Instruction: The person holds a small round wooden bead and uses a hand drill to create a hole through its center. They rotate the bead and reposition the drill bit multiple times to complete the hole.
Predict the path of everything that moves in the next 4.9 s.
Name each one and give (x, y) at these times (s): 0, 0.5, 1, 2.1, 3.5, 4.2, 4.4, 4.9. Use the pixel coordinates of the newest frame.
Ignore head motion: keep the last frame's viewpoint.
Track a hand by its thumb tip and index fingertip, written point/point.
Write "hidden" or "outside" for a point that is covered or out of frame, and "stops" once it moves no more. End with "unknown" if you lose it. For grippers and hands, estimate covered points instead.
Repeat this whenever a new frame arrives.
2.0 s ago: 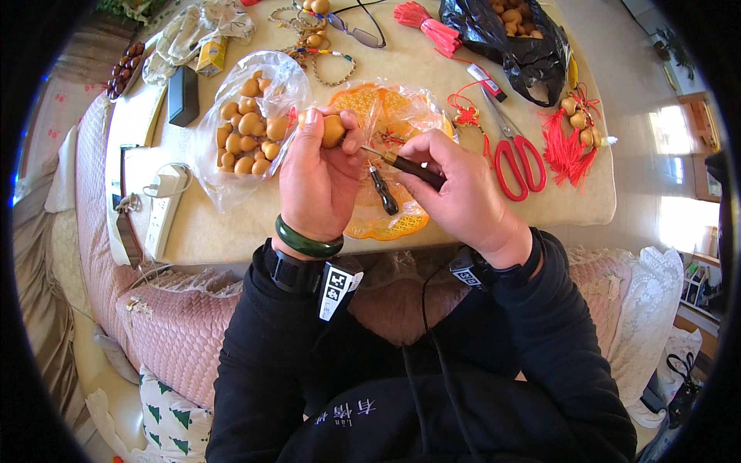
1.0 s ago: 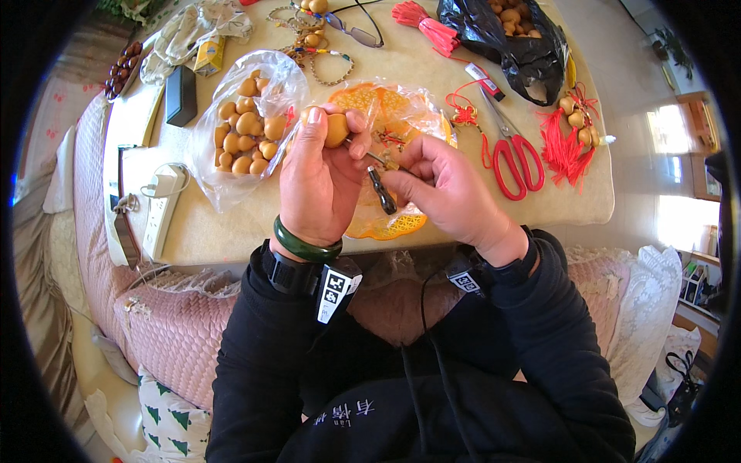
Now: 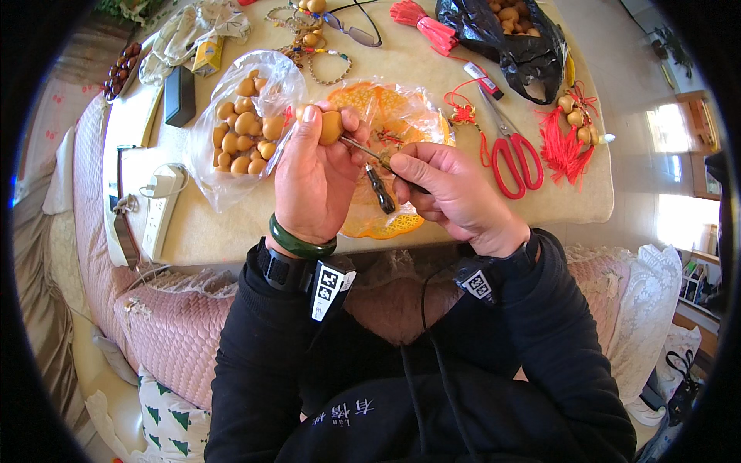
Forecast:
small tan gourd-shaped wooden bead: (329, 126) (329, 126) (320, 124) (329, 127) (316, 128) (357, 136) (344, 128) (350, 132)
awl with dark wooden handle and brass ferrule: (394, 166) (390, 169) (385, 162) (383, 169) (414, 137) (459, 109) (456, 112) (480, 97)
left hand: (307, 110)/(329, 109) (309, 111)/(331, 109) (296, 110)/(319, 108) (310, 111)/(332, 111) (290, 115)/(331, 98) (364, 128)/(368, 132) (361, 126)/(360, 126) (371, 127)/(373, 125)
right hand: (397, 162)/(398, 174) (392, 175)/(397, 175) (388, 174)/(388, 163) (382, 181)/(388, 178) (427, 135)/(410, 146) (447, 125)/(459, 115) (444, 127)/(456, 117) (450, 105)/(456, 106)

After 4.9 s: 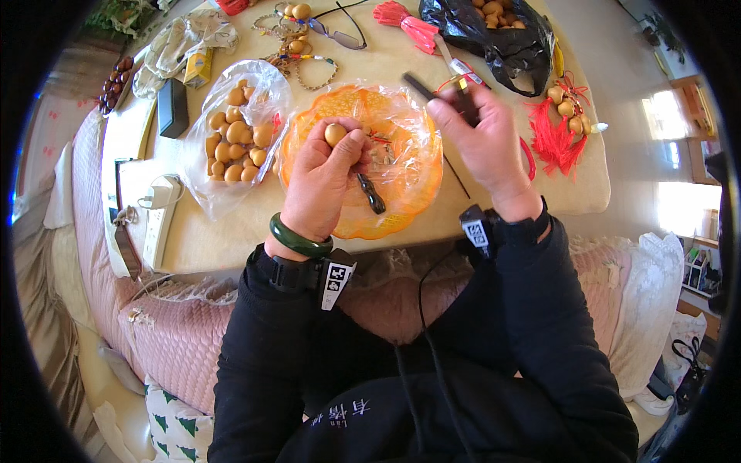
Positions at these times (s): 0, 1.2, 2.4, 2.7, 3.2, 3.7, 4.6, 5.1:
small tan gourd-shaped wooden bead: (336, 135) (320, 137) (314, 140) (318, 142) (329, 143) (333, 142) (327, 139) (321, 135)
awl with dark wooden handle and brass ferrule: (463, 93) (393, 142) (378, 144) (382, 148) (390, 140) (448, 169) hidden hidden
dark cylindrical awl cap: (418, 87) (338, 123) (333, 127) (335, 129) (350, 126) hidden hidden hidden
black plastic bag of gourds: (492, 34) (492, 34) (492, 34) (492, 34) (492, 34) (492, 34) outside (484, 7)
left hand: (355, 130)/(358, 128) (338, 130)/(345, 126) (337, 134)/(340, 133) (341, 135)/(343, 133) (355, 134)/(357, 133) (358, 138)/(362, 131) (353, 130)/(358, 128) (343, 124)/(349, 127)
right hand: (434, 102)/(440, 103) (394, 155)/(402, 142) (383, 156)/(397, 151) (380, 161)/(386, 151) (402, 141)/(398, 136) (443, 136)/(443, 117) outside (514, 76)/(515, 69)

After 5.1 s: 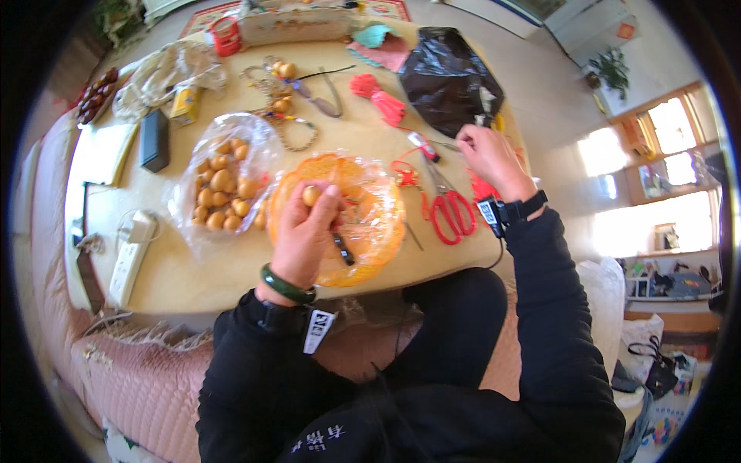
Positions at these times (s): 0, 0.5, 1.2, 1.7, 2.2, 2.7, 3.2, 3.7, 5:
small tan gourd-shaped wooden bead: (311, 196) (316, 196) (307, 199) (309, 200) (314, 202) (315, 203) stops
slim metal hand drill: (446, 145) (446, 129) (342, 219) (342, 218) (346, 220) (347, 223) (345, 224) (350, 223) (343, 223)
left hand: (332, 189)/(334, 191) (313, 181)/(326, 183) (286, 177)/(308, 181) (290, 180)/(308, 181) (293, 182)/(313, 184) (296, 184)/(315, 186) (300, 186)/(320, 189) (304, 188)/(323, 190) (297, 186)/(317, 192)
right hand: (461, 146)/(463, 140) (452, 136)/(456, 133) (352, 237)/(341, 217) (351, 236)/(344, 218) (350, 229)/(343, 214) (350, 227)/(337, 217) (345, 230)/(336, 219) (352, 224)/(339, 223) (342, 227)/(349, 228)

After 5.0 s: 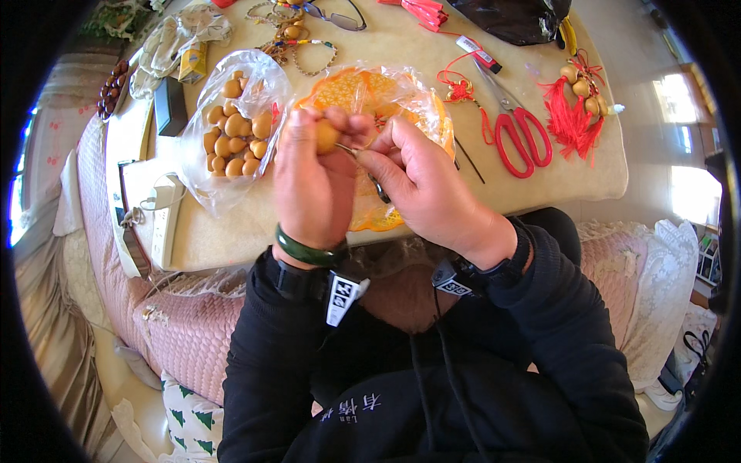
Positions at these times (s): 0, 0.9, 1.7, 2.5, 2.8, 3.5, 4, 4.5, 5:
small tan gourd-shaped wooden bead: (325, 137) (304, 135) (304, 132) (325, 138) (326, 138) (299, 132) (304, 133) (308, 133) (333, 139)
left hand: (296, 114)/(322, 118) (276, 111)/(296, 114) (272, 112)/(299, 110) (297, 116)/(321, 117) (301, 119)/(324, 120) (270, 114)/(293, 113) (272, 112)/(296, 114) (284, 115)/(308, 113) (306, 118)/(330, 118)
right hand: (364, 158)/(375, 158) (362, 166)/(357, 159) (368, 164)/(364, 154) (368, 164)/(359, 152) (365, 157)/(355, 147) (367, 163)/(357, 156) (368, 163)/(359, 156) stops

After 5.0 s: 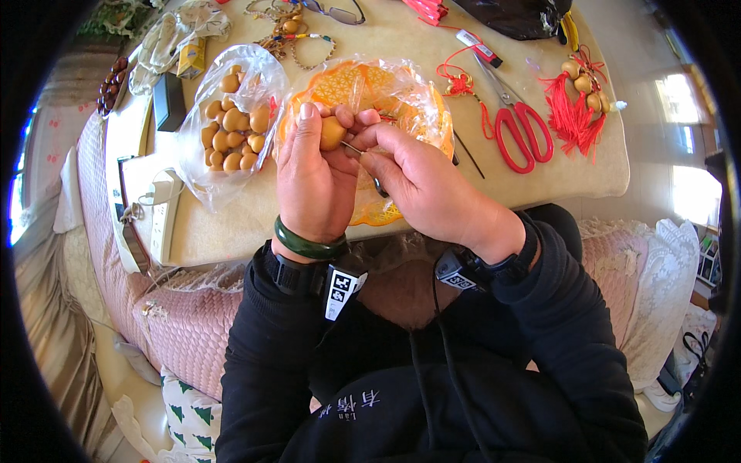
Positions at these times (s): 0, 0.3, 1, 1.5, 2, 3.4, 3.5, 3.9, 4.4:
small tan gourd-shaped wooden bead: (330, 132) (336, 134) (336, 141) (343, 131) (339, 136) (339, 136) (333, 136) (346, 138) (345, 138)
left hand: (302, 111)/(327, 111) (307, 113)/(330, 113) (310, 116)/(332, 120) (316, 110)/(352, 113) (315, 113)/(346, 116) (316, 114)/(343, 120) (312, 115)/(338, 118) (320, 113)/(346, 118) (318, 113)/(344, 120)
right hand: (368, 161)/(360, 152) (367, 160)/(357, 153) (370, 168)/(360, 165) (361, 157)/(359, 178) (355, 165)/(348, 173) (358, 164)/(357, 180) (358, 166)/(356, 181) (362, 164)/(359, 169) (361, 165)/(362, 171)

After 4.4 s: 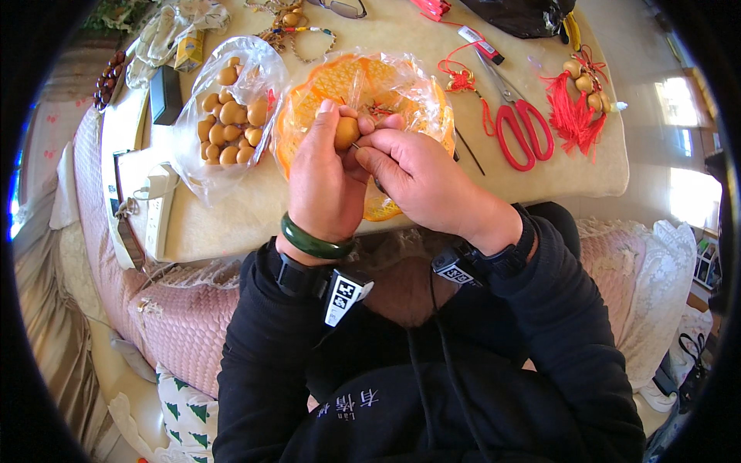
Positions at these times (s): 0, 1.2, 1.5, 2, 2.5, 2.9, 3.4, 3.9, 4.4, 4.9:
small tan gourd-shaped wooden bead: (345, 132) (341, 130) (327, 127) (328, 124) (338, 126) (331, 122) (329, 123) (331, 125) stops

